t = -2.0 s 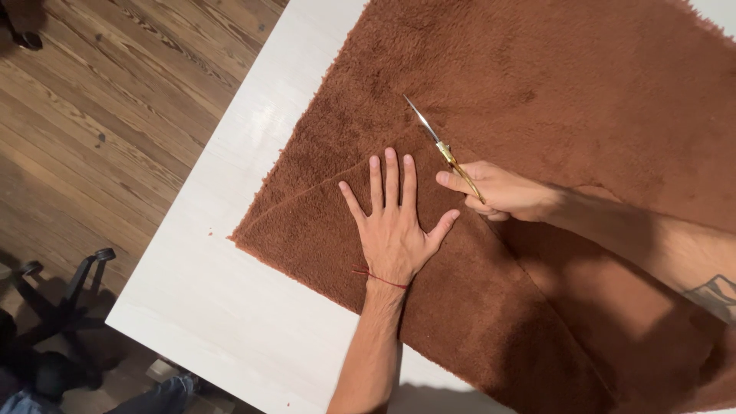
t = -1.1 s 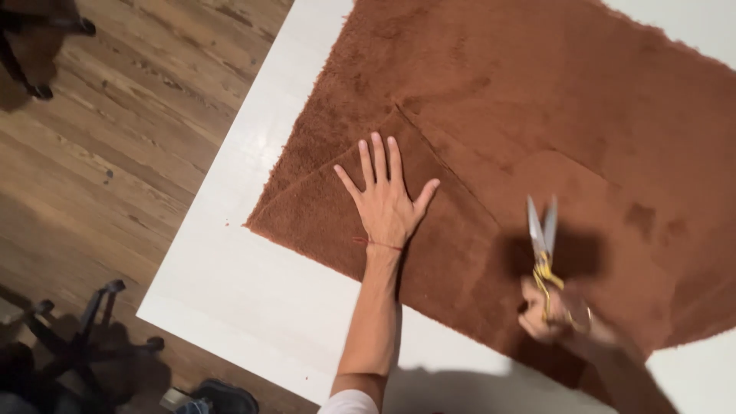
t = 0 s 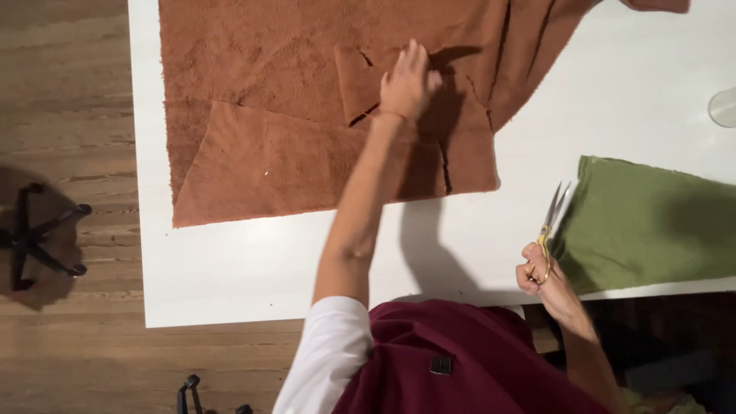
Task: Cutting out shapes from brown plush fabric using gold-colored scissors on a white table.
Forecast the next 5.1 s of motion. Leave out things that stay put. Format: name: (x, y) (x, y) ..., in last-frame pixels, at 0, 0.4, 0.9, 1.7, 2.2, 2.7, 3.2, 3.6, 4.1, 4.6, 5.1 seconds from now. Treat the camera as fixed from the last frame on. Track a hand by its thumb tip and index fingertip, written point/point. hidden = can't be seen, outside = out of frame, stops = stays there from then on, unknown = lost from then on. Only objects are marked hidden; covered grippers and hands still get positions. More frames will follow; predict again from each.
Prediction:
gold-handled scissors: (543, 238) (500, 242) (349, 282) (171, 257) (181, 259) (178, 240) (178, 234) (168, 226) (158, 216) (153, 215) (163, 204)
large brown plush fabric sheet: (379, 52) (194, 127) stops
left hand: (431, 77)/(423, 49) (385, 205)/(376, 192) (192, 268)/(183, 265) (155, 214)/(167, 227) (167, 213)/(175, 218) (167, 216)/(173, 220) (165, 214)/(166, 221) (163, 214)/(163, 220) (157, 217)/(159, 218) (160, 223)/(166, 219) (147, 222)/(151, 220)
right hand: (534, 246)/(527, 267) (494, 255)/(495, 271) (344, 298)/(355, 307) (161, 263)/(172, 278) (172, 268)/(177, 284) (165, 252)/(176, 266) (167, 246)/(177, 264) (157, 238)/(164, 256) (146, 224)/(150, 243) (142, 217)/(142, 228) (147, 210)/(145, 217)

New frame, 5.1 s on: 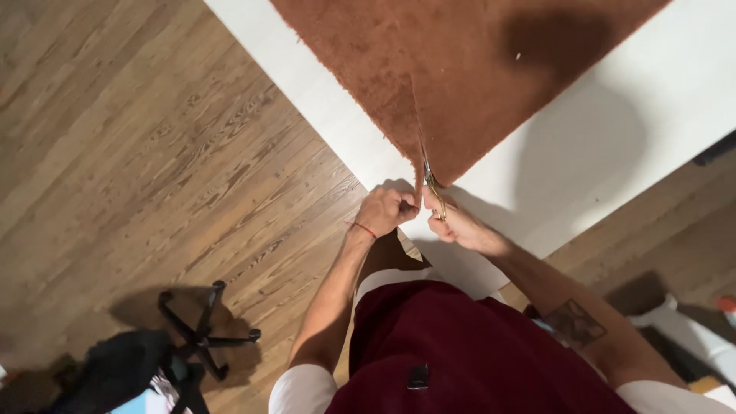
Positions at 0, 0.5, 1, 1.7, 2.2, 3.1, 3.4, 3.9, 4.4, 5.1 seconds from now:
gold-handled scissors: (430, 179) (420, 170) (416, 161) (415, 143) (414, 141) (414, 118) (411, 111) (411, 95) (409, 77) (407, 62)
left hand: (415, 213)/(415, 209) (411, 216)/(410, 215) (409, 220)/(409, 215) (412, 215)/(407, 210) (406, 164)/(403, 136) (408, 161)/(403, 142) (407, 161)/(403, 142) (407, 161)/(402, 144) (406, 159)/(401, 140) (403, 155)/(398, 138)
right hand: (425, 194)/(414, 208) (414, 179)/(408, 192) (410, 167)/(411, 197) (407, 153)/(413, 178) (411, 149)/(415, 179) (412, 127)/(405, 156) (405, 122)/(404, 147) (405, 105)/(412, 132) (403, 87)/(418, 114) (399, 76)/(416, 99)

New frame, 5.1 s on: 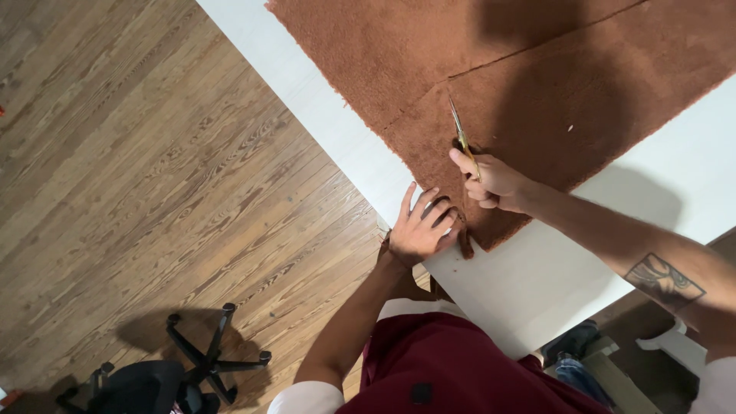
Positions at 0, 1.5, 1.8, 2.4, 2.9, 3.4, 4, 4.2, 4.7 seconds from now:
gold-handled scissors: (462, 137) (455, 107) (494, 178) (629, 277) (595, 277) (501, 288) (441, 221) (437, 215) (425, 222)
large brown plush fabric sheet: (391, 44) (391, 44) (391, 44) (409, 50) (384, 120) (385, 98) (383, 113) (376, 104) (376, 105)
small brown plush scrap strip: (463, 239) (463, 239) (463, 239) (443, 210) (331, 252) (381, 210) (414, 224) (407, 226) (403, 230)
left hand: (455, 227)/(452, 212) (455, 236)/(451, 212) (447, 202)/(431, 163) (390, 163)/(389, 146) (288, 251)/(293, 240) (440, 219)/(423, 200) (433, 246)/(429, 236) (426, 243)/(420, 236) (423, 253)/(416, 242)
right hand: (454, 151)/(470, 172) (451, 119)/(470, 141) (501, 190)/(497, 212) (592, 278)/(599, 281) (572, 271)/(570, 270) (514, 281)/(514, 297) (465, 221)/(496, 208) (466, 216)/(490, 201) (450, 224)/(476, 210)

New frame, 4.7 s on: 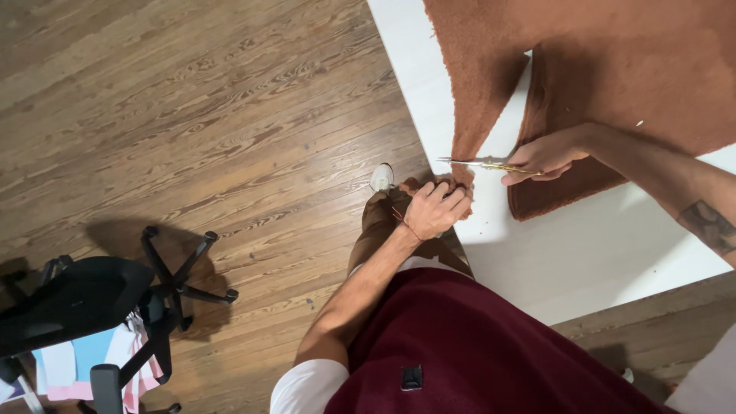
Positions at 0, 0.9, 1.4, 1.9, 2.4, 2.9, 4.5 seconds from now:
gold-handled scissors: (492, 166) (525, 157) (578, 219) (625, 274) outside stops
large brown plush fabric sheet: (483, 34) (493, 58) (493, 58) (493, 58) outside outside hidden
small brown plush scrap strip: (440, 187) (387, 198) hidden hidden hidden hidden hidden
left hand: (468, 204)/(466, 191) (375, 172)/(377, 175) (443, 120)/(436, 103) (447, 136)/(444, 116) outside outside outside
right hand: (503, 183)/(534, 178) (538, 185)/(561, 193) (667, 324)/(672, 328) (598, 277)/(619, 286) (647, 20)/(667, 29) outside outside

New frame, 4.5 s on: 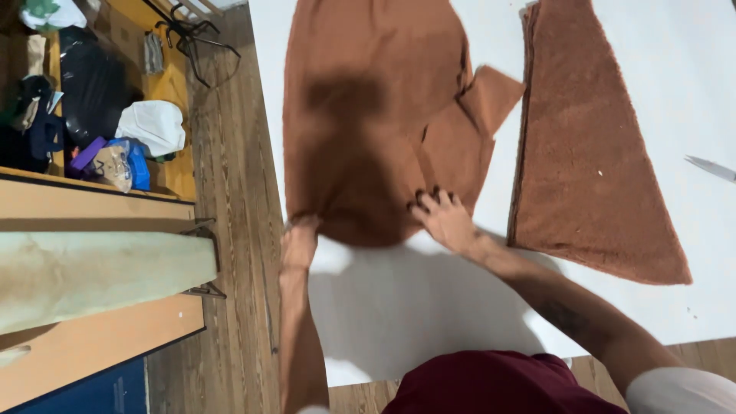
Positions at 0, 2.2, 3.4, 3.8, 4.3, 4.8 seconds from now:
large brown plush fabric sheet: (385, 121) (378, 155) (377, 163) (385, 107) (381, 101) (371, 100)
left hand: (309, 229)/(320, 220) (280, 86)/(289, 76) (312, 270)/(318, 258) (287, 81)/(280, 64) (323, 107)/(296, 98) (313, 136)/(299, 128)

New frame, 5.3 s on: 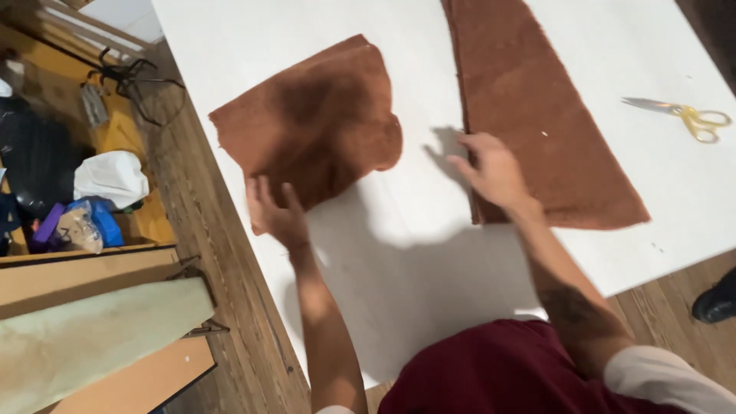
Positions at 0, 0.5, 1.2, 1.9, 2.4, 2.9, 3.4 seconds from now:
stack of tapered brown plush panels: (529, 115) (529, 115) (554, 111) (560, 134) (560, 127) (563, 126) outside
left hand: (290, 183)/(268, 176) (500, 152)/(472, 138) (536, 134)/(521, 122) (560, 152)/(529, 158) (615, 153)/(587, 180) (611, 142)/(599, 160) outside
right hand: (454, 156)/(464, 133) (615, 117)/(622, 110) (626, 94)/(629, 55) outside/(718, 60) (586, 34)/(561, 8) (544, 39)/(513, 37) outside

